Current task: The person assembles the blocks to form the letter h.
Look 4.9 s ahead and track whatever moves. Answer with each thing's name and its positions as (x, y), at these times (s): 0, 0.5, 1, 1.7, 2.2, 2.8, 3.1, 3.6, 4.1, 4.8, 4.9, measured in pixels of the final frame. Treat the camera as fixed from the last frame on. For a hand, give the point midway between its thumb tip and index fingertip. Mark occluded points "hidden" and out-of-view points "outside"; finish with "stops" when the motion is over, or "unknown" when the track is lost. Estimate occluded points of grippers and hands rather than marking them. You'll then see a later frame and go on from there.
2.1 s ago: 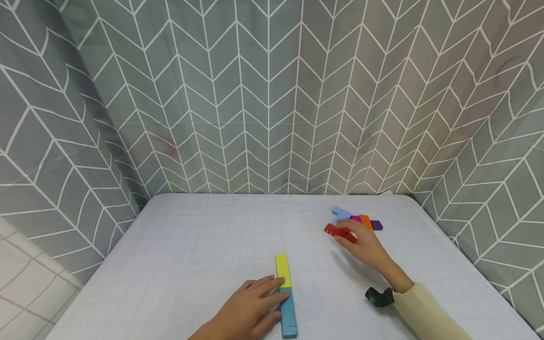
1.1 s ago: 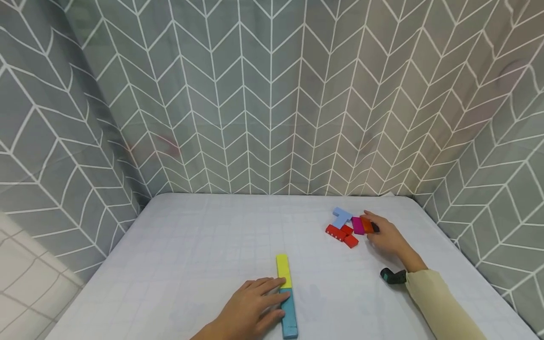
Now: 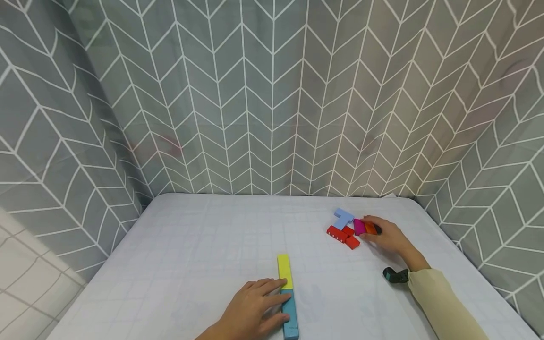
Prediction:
right hand: (362, 230) (363, 231) (370, 233) (370, 232) (369, 233) (363, 227) (355, 219) (346, 218) (345, 221) stops

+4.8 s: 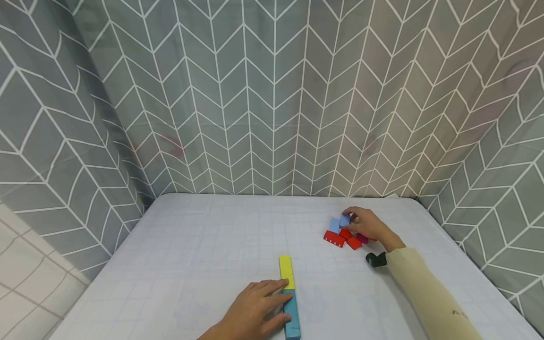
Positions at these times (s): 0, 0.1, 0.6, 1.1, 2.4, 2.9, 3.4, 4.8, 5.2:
light blue block: (344, 221) (345, 220) (347, 217) (346, 217) (332, 217) (324, 220) (314, 225) (297, 233) (293, 238)
right hand: (344, 223) (344, 222) (347, 218) (345, 218) (330, 220) (322, 223) (311, 228) (294, 237) (290, 240)

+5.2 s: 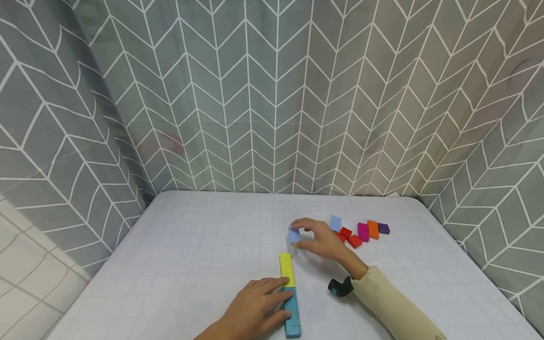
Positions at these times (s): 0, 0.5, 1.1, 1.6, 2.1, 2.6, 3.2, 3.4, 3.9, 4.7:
light blue block: (294, 236) (289, 241) (285, 243) stops
right hand: (291, 238) (285, 244) (282, 246) (280, 249) (280, 248) (281, 248) (288, 239) (292, 239) (303, 238) (324, 233)

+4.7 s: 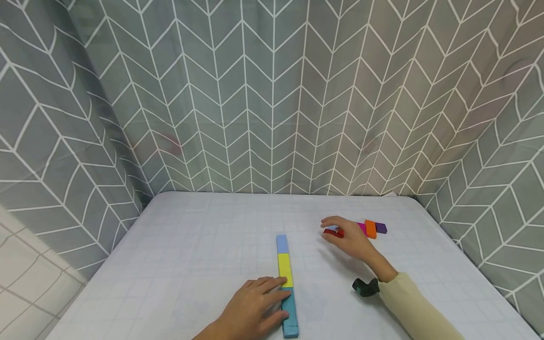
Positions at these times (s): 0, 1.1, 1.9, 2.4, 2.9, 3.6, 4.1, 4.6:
light blue block: (332, 228) (332, 228) (332, 224) (332, 225) (333, 224) (331, 218) (325, 217) (321, 216)
right hand: (322, 233) (347, 228) (335, 227) (331, 226) (332, 225) (329, 219) (324, 218) (319, 218)

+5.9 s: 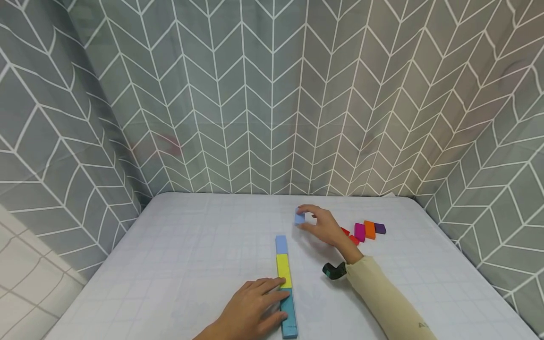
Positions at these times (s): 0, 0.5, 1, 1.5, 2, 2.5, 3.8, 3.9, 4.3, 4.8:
light blue block: (299, 218) (291, 222) (284, 225) (281, 227) stops
right hand: (297, 221) (288, 224) (280, 227) (277, 227) (276, 229) (276, 231) (286, 222) (291, 221) (312, 227) (332, 241)

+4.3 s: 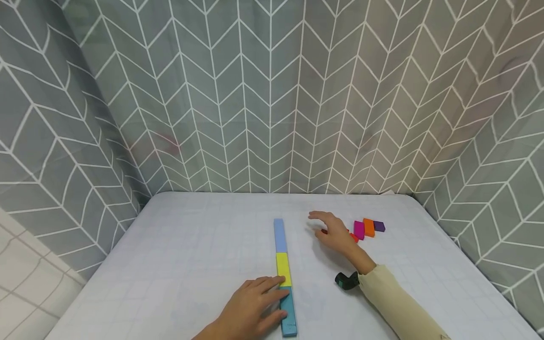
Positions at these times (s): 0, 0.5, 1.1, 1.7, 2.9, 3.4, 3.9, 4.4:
long red block with white dots: (330, 236) (329, 236) (327, 243) (316, 249) (299, 260) stops
right hand: (311, 226) (331, 239) (327, 248) (316, 255) (300, 264) stops

